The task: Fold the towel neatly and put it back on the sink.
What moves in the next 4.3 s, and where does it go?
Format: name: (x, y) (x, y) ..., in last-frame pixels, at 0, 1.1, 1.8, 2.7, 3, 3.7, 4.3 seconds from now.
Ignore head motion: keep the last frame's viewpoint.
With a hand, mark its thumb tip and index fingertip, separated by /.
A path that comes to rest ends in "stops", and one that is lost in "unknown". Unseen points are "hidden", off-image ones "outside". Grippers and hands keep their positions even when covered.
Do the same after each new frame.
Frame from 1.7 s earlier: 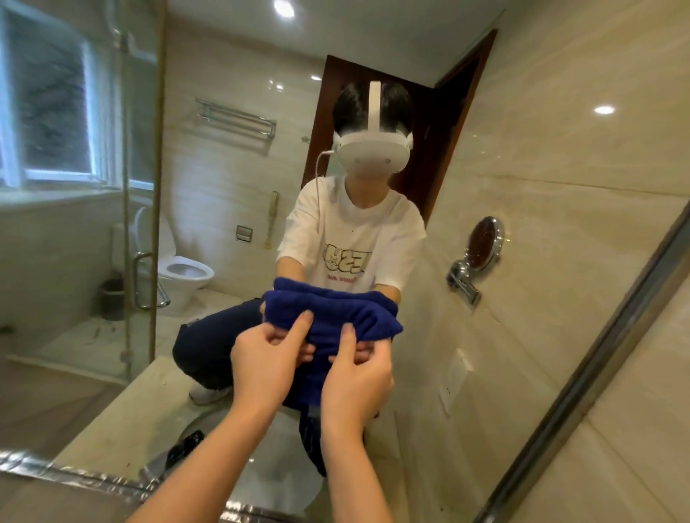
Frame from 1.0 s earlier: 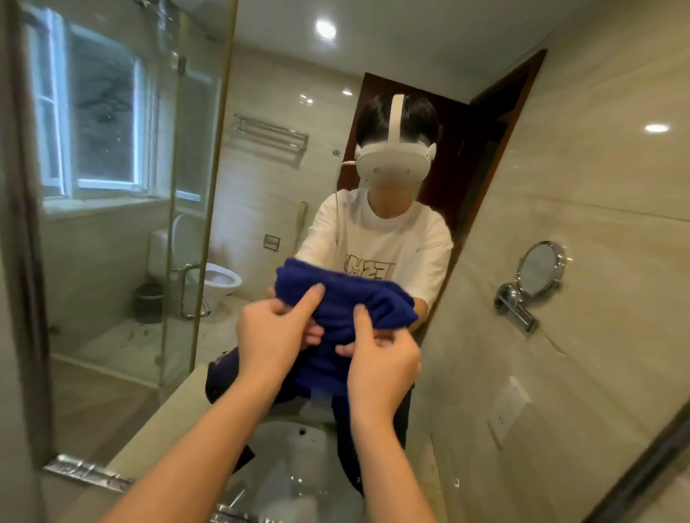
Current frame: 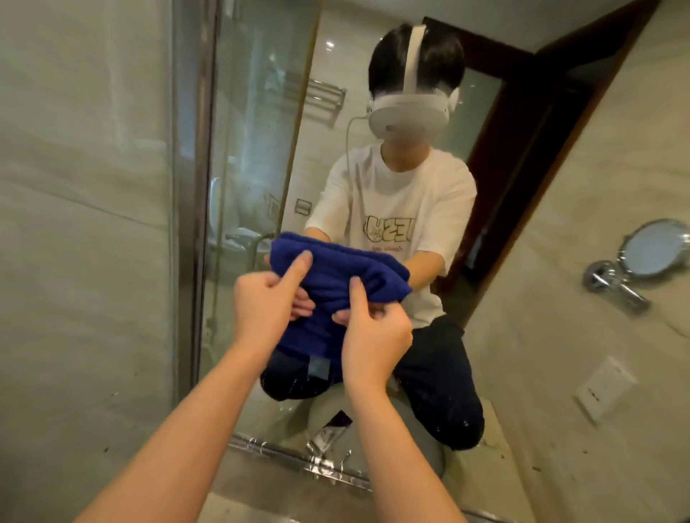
dark blue towel: (332, 289) (332, 365) (379, 381) (457, 398) (554, 427) (643, 456) (680, 499)
left hand: (311, 253)/(308, 292) (304, 340)/(312, 369) (354, 364)/(361, 382) (430, 382)/(438, 403) (526, 414)/(529, 432) (625, 432)/(615, 451) outside/(682, 491)
right hand: (358, 274)/(353, 293) (353, 361)/(355, 364) (403, 381)/(401, 385) (484, 396)/(476, 403) (581, 427)/(577, 439) (673, 452)/(662, 465) (676, 514)/(667, 503)

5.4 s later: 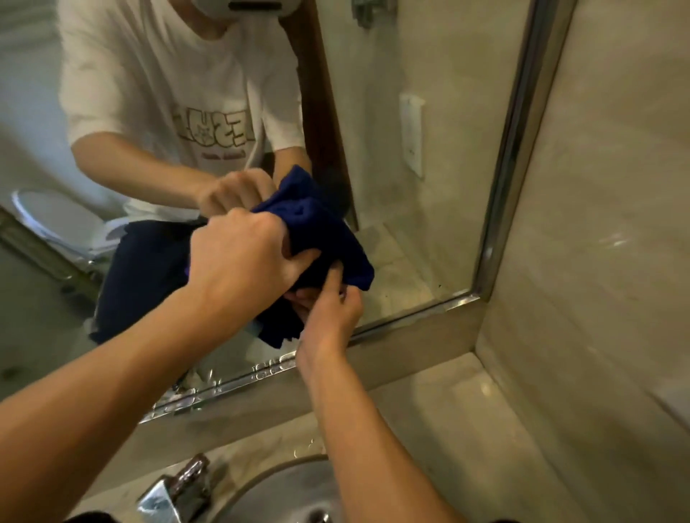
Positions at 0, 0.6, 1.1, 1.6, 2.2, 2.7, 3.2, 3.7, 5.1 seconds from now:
dark blue towel: (315, 253) (379, 215) (267, 219) (199, 201) (29, 103) outside outside outside hidden
left hand: (323, 246)/(278, 251) (381, 197)/(347, 219) (241, 189)/(237, 243) (170, 182)/(161, 250) outside/(25, 163) outside outside outside unknown
right hand: (333, 267)/(316, 279) (387, 226)/(368, 232) (292, 207)/(291, 238) (239, 189)/(233, 207) (77, 71)/(88, 116) (13, 162)/(34, 193) outside outside unknown

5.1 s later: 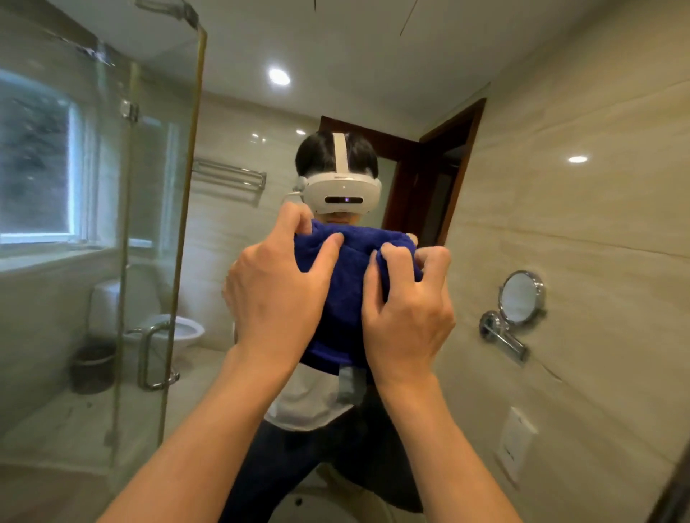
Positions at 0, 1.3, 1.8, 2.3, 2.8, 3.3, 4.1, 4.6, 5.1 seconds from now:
dark blue towel: (345, 286) (218, 403) (330, 321) (410, 338) (499, 357) (522, 299) (597, 303) (516, 504) (621, 368)
left hand: (338, 231)/(309, 240) (214, 385)/(187, 375) (323, 264)/(290, 268) (409, 300)/(385, 299) (498, 303)/(474, 305) (527, 243)/(499, 246) (616, 247)/(573, 239) (507, 479)/(494, 479) (629, 310)/(597, 306)
right hand: (382, 256)/(387, 257) (240, 380)/(249, 382) (350, 274)/(371, 259) (436, 308)/(441, 310) (521, 312)/(530, 307) (553, 254)/(558, 257) (633, 253)/(640, 252) (528, 470)/(530, 480) (653, 316)/(661, 317)

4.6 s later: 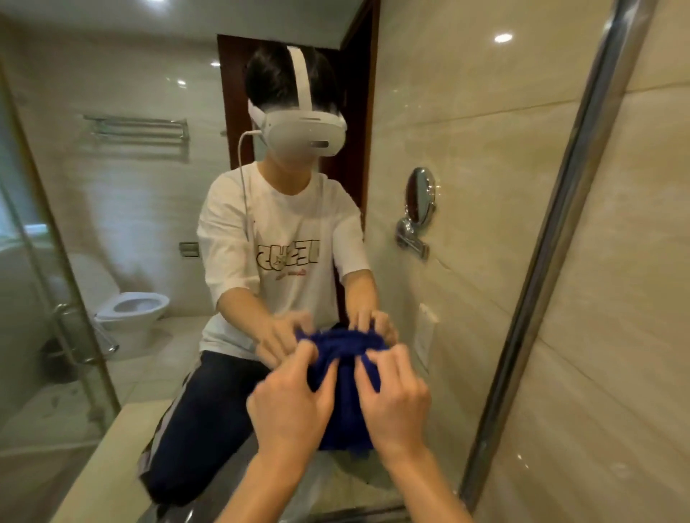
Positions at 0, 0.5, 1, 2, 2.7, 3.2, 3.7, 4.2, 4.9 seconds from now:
dark blue towel: (345, 388) (397, 232) (380, 389) (340, 440) (336, 360) (361, 505) (404, 329) (335, 394) (396, 342)
left hand: (340, 368)/(317, 371) (385, 161)/(356, 164) (376, 361)/(360, 364) (337, 408)/(317, 413) (328, 321)/(308, 332) (356, 459)/(329, 478) (407, 315)/(371, 289) (323, 386)/(310, 379) (382, 326)/(376, 311)
right hand: (362, 355)/(369, 364) (424, 165)/(438, 165) (397, 358)/(404, 366) (356, 407)/(364, 413) (357, 324)/(369, 331) (373, 462)/(384, 468) (430, 301)/(448, 292) (354, 367)/(366, 369) (422, 327)/(439, 327)

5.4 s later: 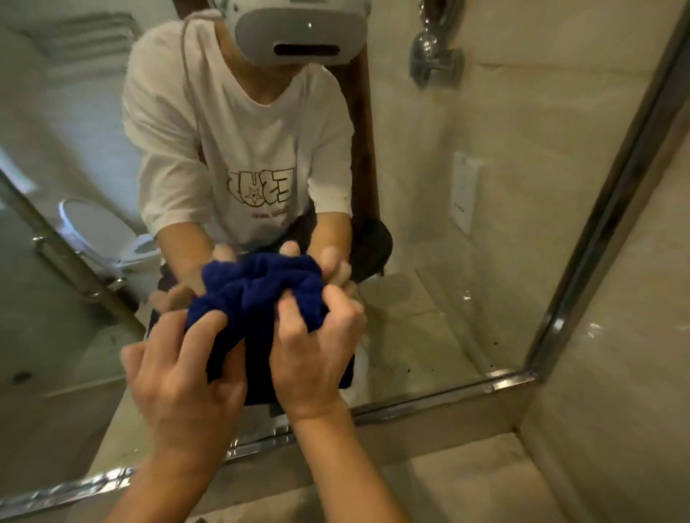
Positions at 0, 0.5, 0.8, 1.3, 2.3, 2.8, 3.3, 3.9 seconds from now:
dark blue towel: (259, 318) (525, 199) (496, 212) (173, 236) (493, 281) (514, 321) (507, 331) (454, 339)
left hand: (234, 325)/(223, 316) (539, 154)/(525, 149) (516, 184)/(489, 169) (126, 231)/(101, 208) (559, 244)/(590, 230) (579, 297)/(599, 287) (521, 338)/(544, 309) (464, 338)/(496, 302)
right hand: (274, 294)/(289, 303) (558, 211)/(590, 194) (524, 205)/(542, 205) (212, 210)/(229, 201) (575, 277)/(585, 332) unknown

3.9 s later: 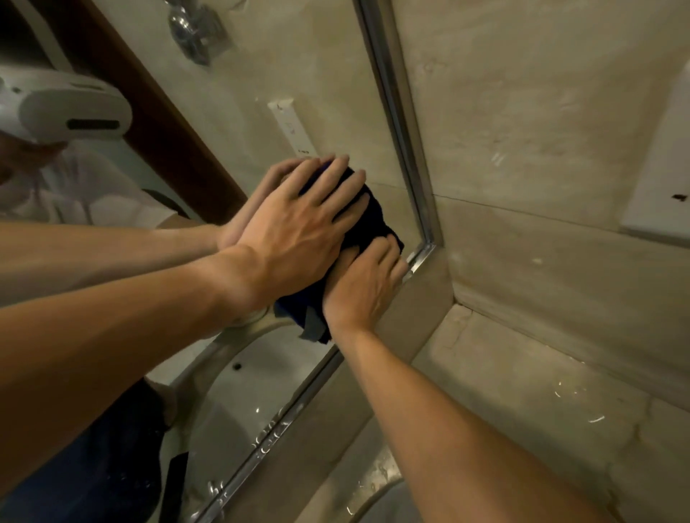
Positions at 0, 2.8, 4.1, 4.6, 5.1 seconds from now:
dark blue towel: (345, 243) outside outside outside outside
left hand: (342, 229)/(353, 190) outside outside outside outside
right hand: (360, 247)/(368, 247) outside outside outside outside

